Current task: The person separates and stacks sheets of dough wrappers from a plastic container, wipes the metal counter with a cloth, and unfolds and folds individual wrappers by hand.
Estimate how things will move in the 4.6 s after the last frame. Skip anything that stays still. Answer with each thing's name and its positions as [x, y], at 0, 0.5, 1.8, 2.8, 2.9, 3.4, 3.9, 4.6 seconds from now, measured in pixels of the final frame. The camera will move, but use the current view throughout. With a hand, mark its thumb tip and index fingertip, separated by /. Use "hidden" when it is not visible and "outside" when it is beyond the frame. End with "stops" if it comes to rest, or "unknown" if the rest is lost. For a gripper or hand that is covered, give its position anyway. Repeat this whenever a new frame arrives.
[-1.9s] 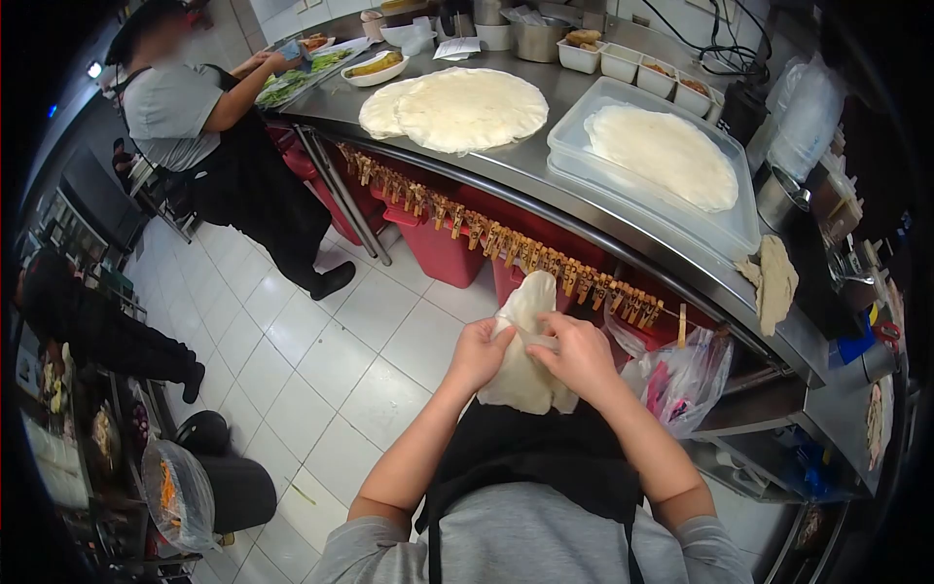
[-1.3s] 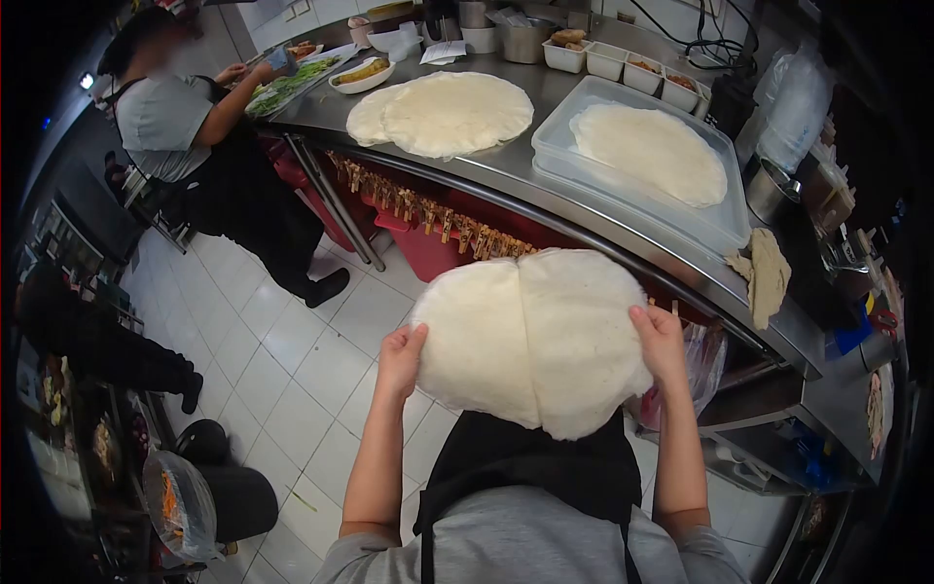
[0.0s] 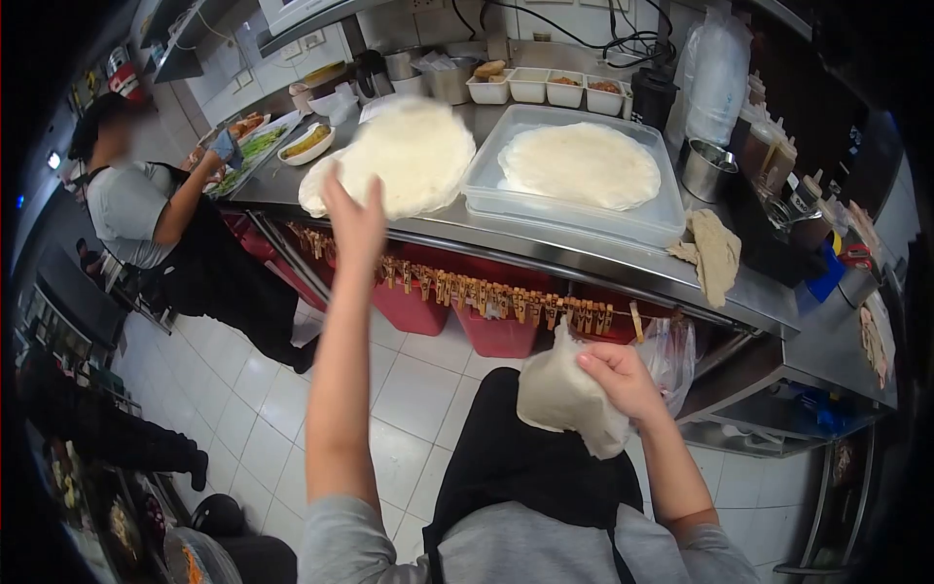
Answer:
thin round dough wrapper: [569, 397] [491, 398] [487, 356] [495, 404] [494, 405] [494, 408] [493, 406] [487, 422]
left hand: [373, 179]/[337, 163] [479, 346]/[467, 353] [478, 370]/[476, 360] [504, 423]/[495, 415] [502, 428]/[493, 421] [490, 427]/[487, 426] [495, 430]/[494, 429] [497, 414]/[496, 413]
right hand: [581, 358]/[569, 364] [548, 387]/[531, 376] [477, 387]/[476, 387] [507, 417]/[505, 424] [506, 416]/[504, 424] [502, 424]/[503, 430] [499, 426]/[502, 431] [497, 435]/[505, 434]

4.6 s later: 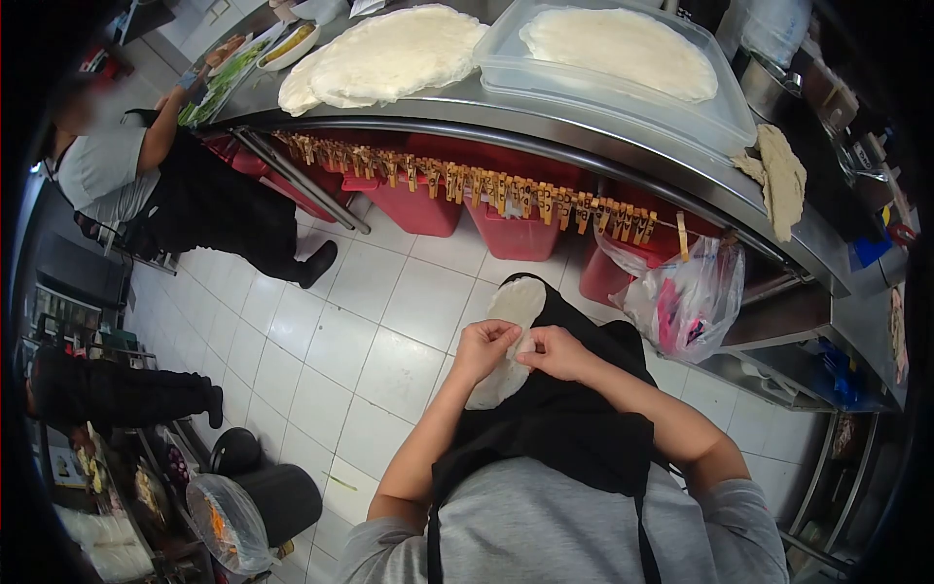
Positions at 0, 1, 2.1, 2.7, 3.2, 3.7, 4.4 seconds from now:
thin round dough wrapper: [506, 340] [501, 339] [519, 323] [485, 307] [523, 341] [516, 327] [476, 256]
thin round dough wrapper: hidden hidden hidden [581, 289] [582, 341] [568, 309] [597, 277]
left hand: [518, 331]/[517, 329] [509, 291]/[506, 293] [508, 258]/[504, 261] [425, 263]/[421, 272] [515, 286]/[505, 269] [531, 272]/[522, 267] [408, 235]/[407, 239]
right hand: [517, 356]/[526, 354] [532, 294]/[531, 287] [555, 299]/[542, 256] [630, 217]/[626, 238] [545, 281]/[562, 294] [572, 294]/[581, 235] [644, 228]/[631, 229]

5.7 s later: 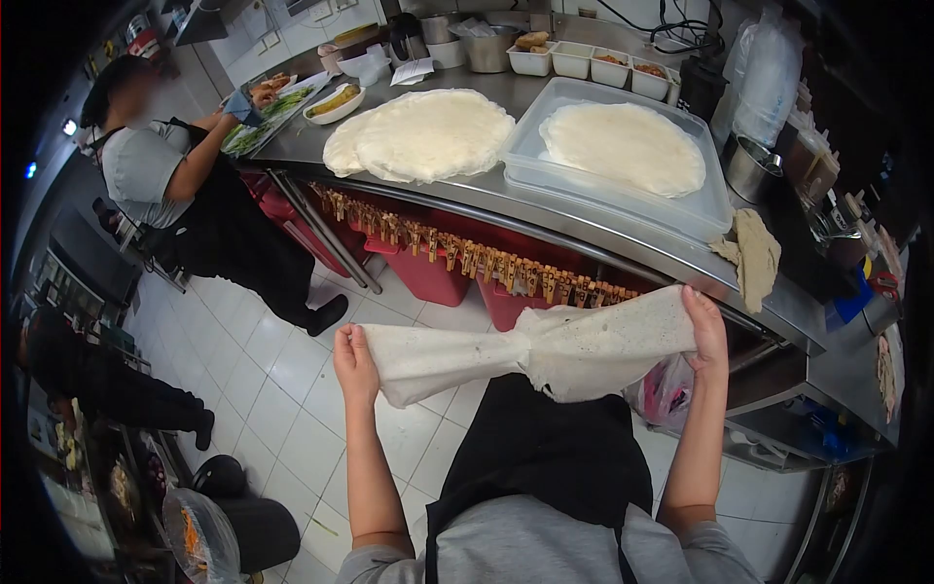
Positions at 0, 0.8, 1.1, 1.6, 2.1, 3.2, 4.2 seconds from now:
thin round dough wrapper: [435, 361] [543, 358] [521, 395] [511, 377] [518, 391] outside [619, 148]
thin round dough wrapper: [606, 345] [658, 355] [611, 356] [623, 147] [623, 147] [623, 147] hidden
left hand: [355, 326]/[361, 330] [471, 350]/[479, 355] [479, 400]/[468, 390] [449, 389]/[479, 396] [470, 394]/[471, 395] outside [577, 142]/[551, 127]
right hand: [688, 289]/[675, 294] [693, 312]/[678, 316] [590, 316]/[577, 317] [555, 381]/[546, 376] [560, 410]/[561, 408] outside [667, 158]/[683, 145]

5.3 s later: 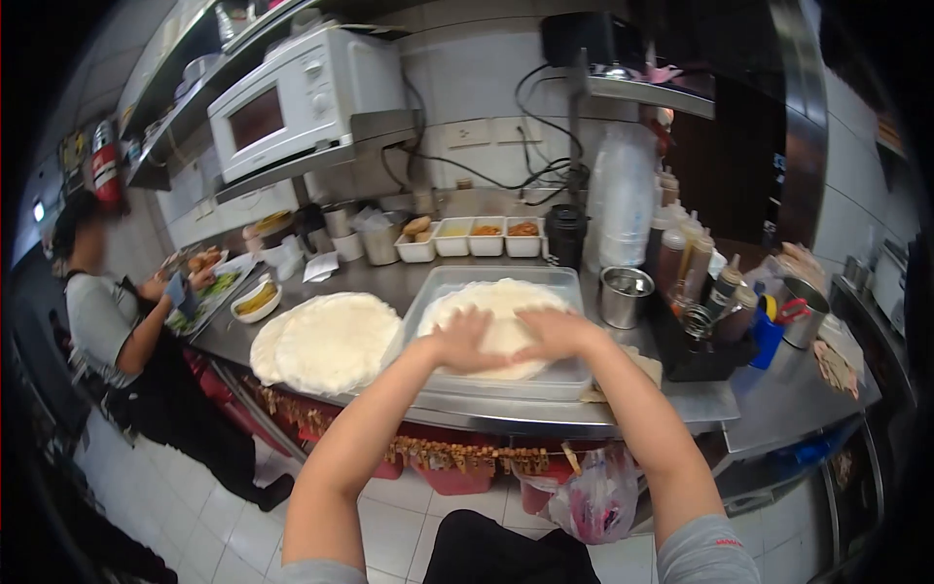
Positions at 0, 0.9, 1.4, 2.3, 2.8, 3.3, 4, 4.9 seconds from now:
stack of round dough wrappers: [336, 340] [334, 337] [332, 339] [347, 565] [396, 547] [436, 541] [413, 561] [416, 554]
narrow green leaf strip: hidden hidden hidden [393, 544] [439, 522] [449, 528] [438, 518] [471, 520]
left hand: [502, 370]/[485, 310] [327, 373]/[327, 361] [341, 350]/[340, 343] [313, 490]/[335, 489] [315, 499]/[325, 498] [425, 522]/[425, 515] [416, 513]/[428, 515] [395, 509]/[410, 511]
right hand: [516, 353]/[521, 308] [521, 381]/[524, 323] [489, 366]/[486, 331] [410, 549]/[398, 522] [435, 510]/[427, 498] [431, 518]/[429, 515] [447, 533]/[447, 527] [501, 511]/[498, 508]

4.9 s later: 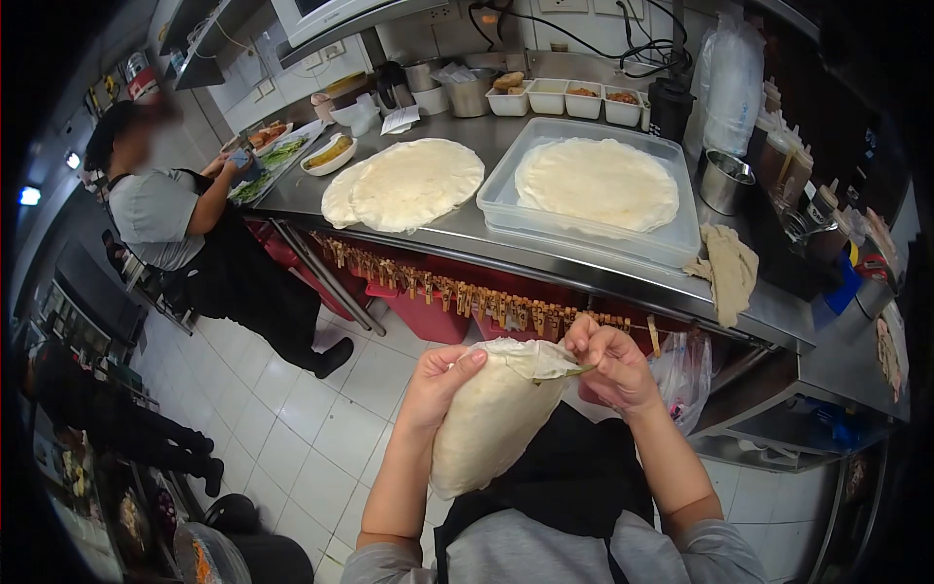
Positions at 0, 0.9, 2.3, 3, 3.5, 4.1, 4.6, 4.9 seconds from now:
stack of round dough wrappers: [493, 412] [477, 411] [501, 424] [515, 403] [543, 401] [513, 388] [516, 388] [514, 375]
narrow green leaf strip: [566, 374] [521, 354] [596, 360] [581, 347] hidden hidden hidden hidden
left hand: [480, 353]/[495, 358] [481, 352]/[498, 357] [496, 386]/[505, 391] [501, 375]/[519, 380] [502, 399]/[513, 377] [501, 373]/[503, 345] [504, 374]/[510, 349] [485, 369]/[491, 348]
right hand: [602, 366]/[597, 363] [544, 373]/[539, 362] [612, 354]/[612, 349] [586, 385]/[596, 356] [564, 348]/[562, 348] [516, 374]/[529, 365] [527, 354]/[531, 360] [542, 353]/[536, 357]

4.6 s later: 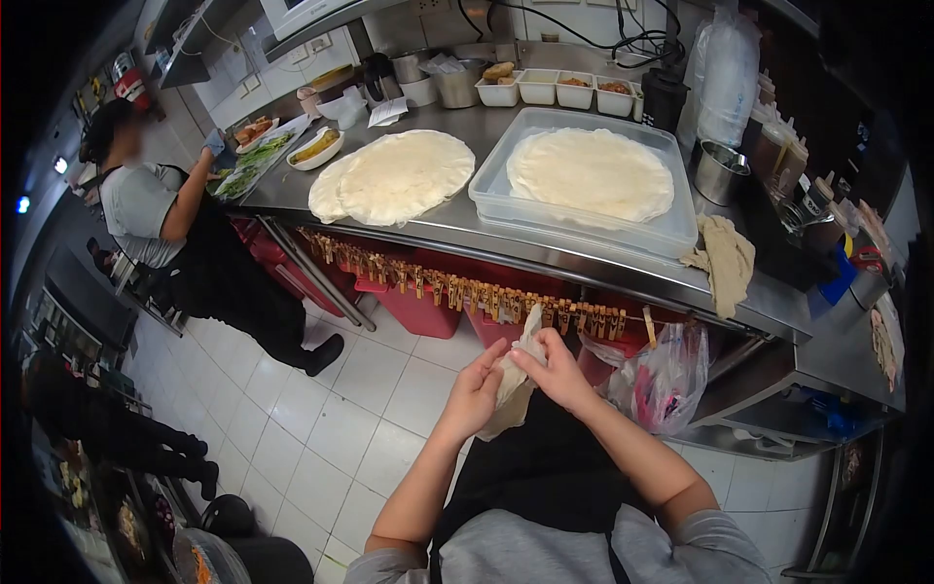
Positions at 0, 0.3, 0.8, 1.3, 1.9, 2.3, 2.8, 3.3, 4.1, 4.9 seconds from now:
left hand: [500, 369]/[505, 343] [480, 364]/[486, 342] [507, 346]/[509, 338] [483, 352]/[484, 355] [505, 336]/[508, 346] [465, 335]/[479, 348] [507, 344]/[502, 349] [470, 341]/[465, 352] [505, 351]/[508, 353] [431, 350]/[437, 348]
right hand: [522, 348]/[527, 354] [537, 347]/[532, 351] [533, 370]/[527, 359] [557, 370]/[542, 345] [515, 369]/[531, 338] [545, 348]/[548, 352] [532, 342]/[534, 331] [561, 333]/[555, 335] [544, 368]/[552, 355] [636, 304]/[646, 331]

